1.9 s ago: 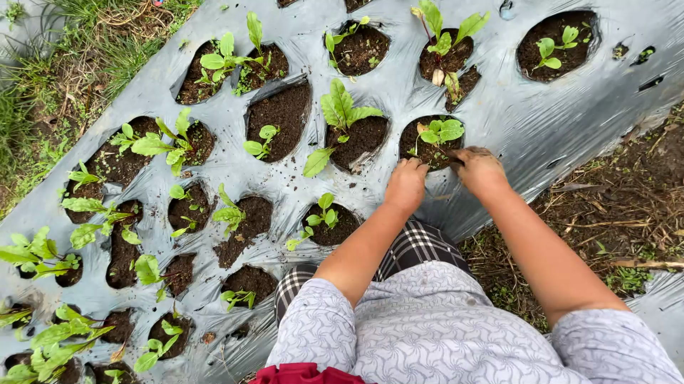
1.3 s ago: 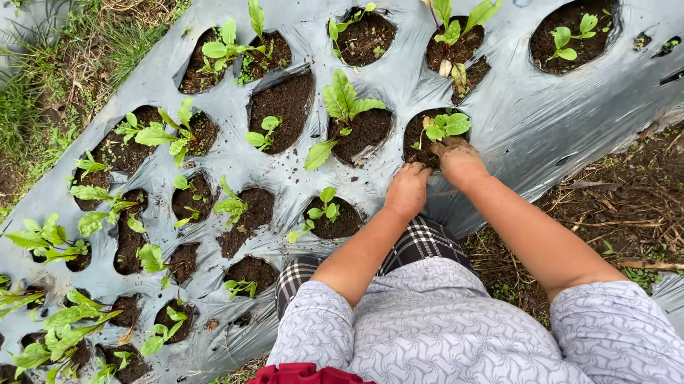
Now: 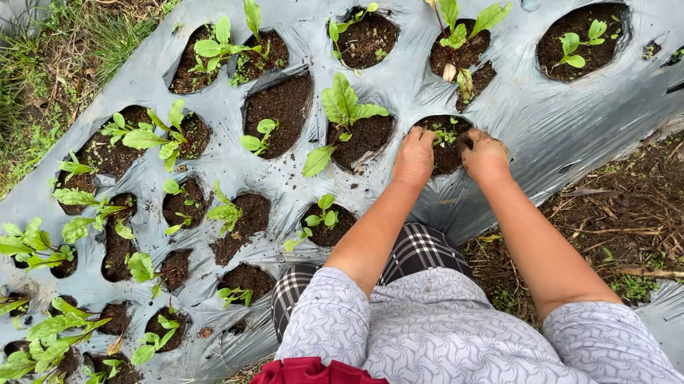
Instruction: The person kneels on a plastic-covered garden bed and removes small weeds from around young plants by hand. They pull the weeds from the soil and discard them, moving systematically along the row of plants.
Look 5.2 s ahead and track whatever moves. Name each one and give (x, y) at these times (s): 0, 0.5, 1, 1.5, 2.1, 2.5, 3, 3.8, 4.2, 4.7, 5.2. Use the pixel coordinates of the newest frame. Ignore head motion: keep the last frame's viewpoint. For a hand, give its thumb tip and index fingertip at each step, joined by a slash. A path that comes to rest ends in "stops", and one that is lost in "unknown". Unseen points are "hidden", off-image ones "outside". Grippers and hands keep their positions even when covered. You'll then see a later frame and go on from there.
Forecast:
left hand: (429, 145)/(435, 139) (430, 142)/(437, 135) (430, 145)/(438, 137) (432, 147)/(438, 139) (432, 144)/(439, 135) (435, 142)/(442, 134) (434, 141)/(441, 134) (436, 146)/(445, 139) (467, 172)/(473, 165) (449, 195)/(457, 184) (400, 201)/(404, 185)
right hand: (463, 146)/(468, 139) (488, 184)/(482, 185) (462, 137)/(465, 137) (457, 127)/(461, 122) (465, 153)/(466, 145) (466, 149)/(471, 144) (462, 137)/(460, 132) (459, 130)/(460, 126) (459, 126)/(460, 122) (446, 122)/(452, 117) (441, 161)/(451, 168)

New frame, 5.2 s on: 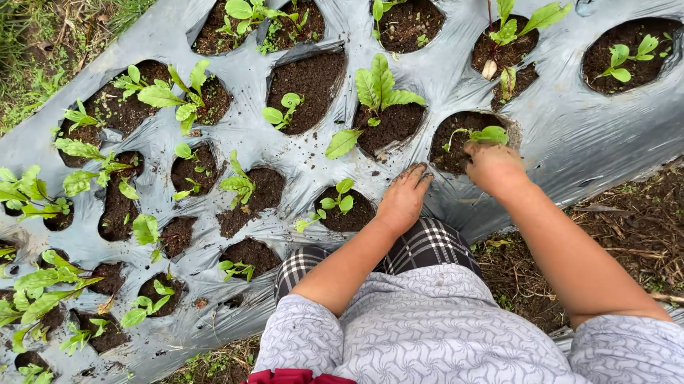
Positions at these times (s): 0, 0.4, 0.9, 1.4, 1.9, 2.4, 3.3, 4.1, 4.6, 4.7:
left hand: (423, 193)/(430, 177) (417, 199)/(426, 181) (394, 221)/(409, 199) (391, 219)/(412, 194) (413, 216)/(400, 198) (446, 220)/(420, 161) (439, 198)/(412, 142) (459, 155)/(451, 120) (462, 174)/(461, 157) (459, 175)/(461, 159)
right hand: (469, 159)/(478, 167) (459, 164)/(458, 154) (469, 181)/(490, 160) (422, 168)/(434, 152) (599, 217)/(634, 199) (594, 163)/(588, 146) (484, 103)/(486, 101) (473, 119)/(464, 113) (451, 136)/(435, 117) (443, 130)/(435, 126)

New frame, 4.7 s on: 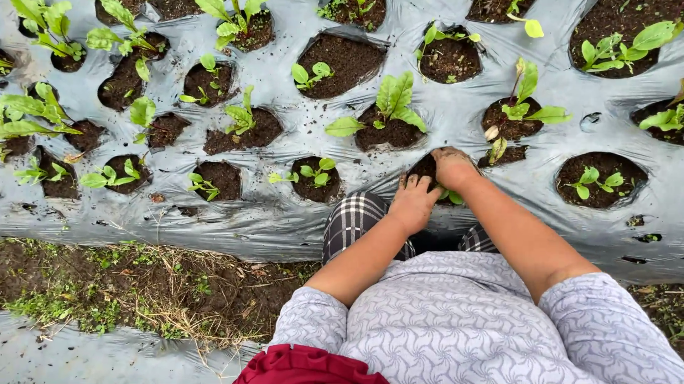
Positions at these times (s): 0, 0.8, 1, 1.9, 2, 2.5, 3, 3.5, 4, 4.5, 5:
left hand: (428, 206)/(437, 194) (418, 183)/(429, 165) (418, 184)/(427, 162) (444, 130)/(446, 107) (444, 134)/(447, 109) (453, 120)/(448, 110) (458, 110)/(453, 106) (456, 117)/(453, 107) (452, 111)/(448, 104) (450, 109)/(447, 103) (435, 93)/(428, 75)
right hand: (438, 163)/(434, 156) (460, 167)/(459, 163) (468, 176)/(470, 167) (468, 90)/(471, 84) (457, 91)/(464, 80) (474, 79)/(478, 72) (448, 84)/(460, 62) (451, 58)/(459, 42) (446, 56)/(453, 46) (468, 53)/(476, 45) (466, 61)/(467, 61)

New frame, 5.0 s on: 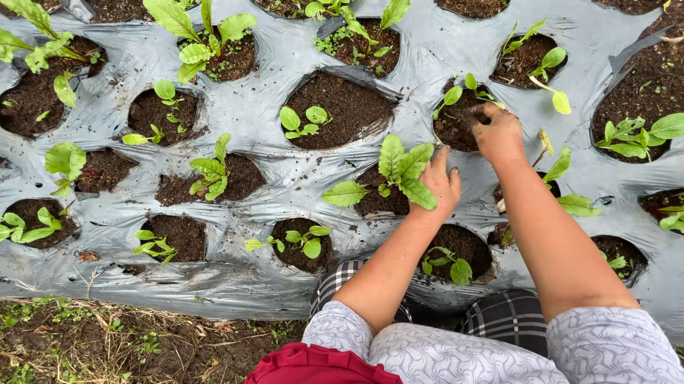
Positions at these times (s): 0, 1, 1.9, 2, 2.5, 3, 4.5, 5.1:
left hand: (453, 171)/(447, 149) (456, 178)/(451, 153) (444, 175)/(442, 146) (446, 172)/(442, 144) (488, 200)/(492, 176) (485, 206)/(484, 198) (500, 196)/(506, 180) (500, 239)/(499, 209)
right hand: (475, 121)/(475, 119) (500, 170)/(493, 162) (453, 132)/(442, 115) (458, 147)/(442, 127) (580, 175)/(570, 153) (534, 215)/(536, 215) (509, 193)/(515, 180) (589, 282)/(591, 274)

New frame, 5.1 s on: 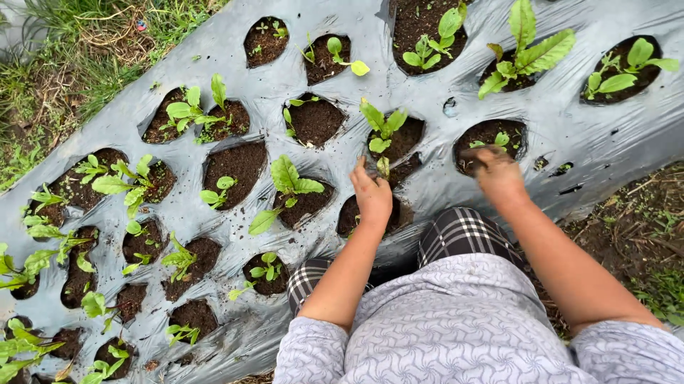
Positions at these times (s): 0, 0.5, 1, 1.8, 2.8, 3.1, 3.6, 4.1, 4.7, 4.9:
small green weed tuft: (564, 167) (564, 167) (564, 167) (568, 168) (541, 165) hidden hidden hidden hidden hidden
left hand: (375, 179)/(360, 159) (461, 183)/(460, 169) (510, 171)/(502, 158) (465, 174)/(464, 153) (464, 176)/(463, 160) (466, 175)/(464, 159) (465, 175)/(460, 150) (463, 167)/(458, 148) (474, 173)/(467, 149) (462, 163)/(457, 141)
right hand: (478, 164)/(475, 157) (510, 143)/(508, 138) (494, 162)/(496, 162) (577, 175)/(584, 173) (538, 172)/(544, 158) (566, 160)/(559, 152) (482, 132)/(471, 123) (501, 139)/(488, 141) (514, 165)/(507, 169) (513, 135)/(499, 138)

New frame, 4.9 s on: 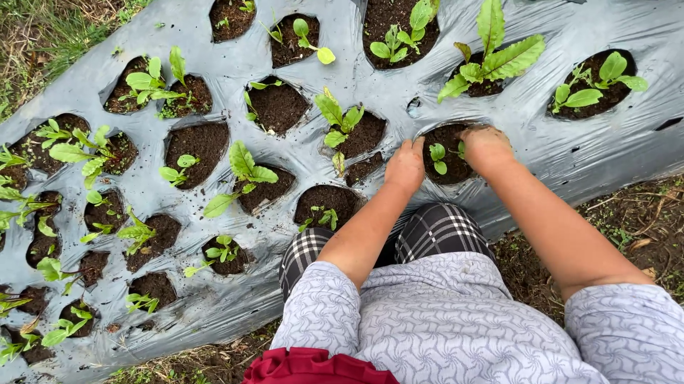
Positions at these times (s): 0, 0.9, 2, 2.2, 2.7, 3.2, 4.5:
left hand: (421, 161)/(420, 138) (415, 167)/(417, 145) (445, 124)/(460, 100) (442, 129)/(455, 107) (438, 137)/(454, 110) (447, 137)/(458, 109) (403, 112)/(409, 85)
right hand: (472, 138)/(461, 139) (486, 150)/(478, 147) (488, 81)/(493, 76) (508, 103)/(515, 103) (493, 86)/(491, 85) (477, 62)/(489, 55) (420, 64)/(416, 66)

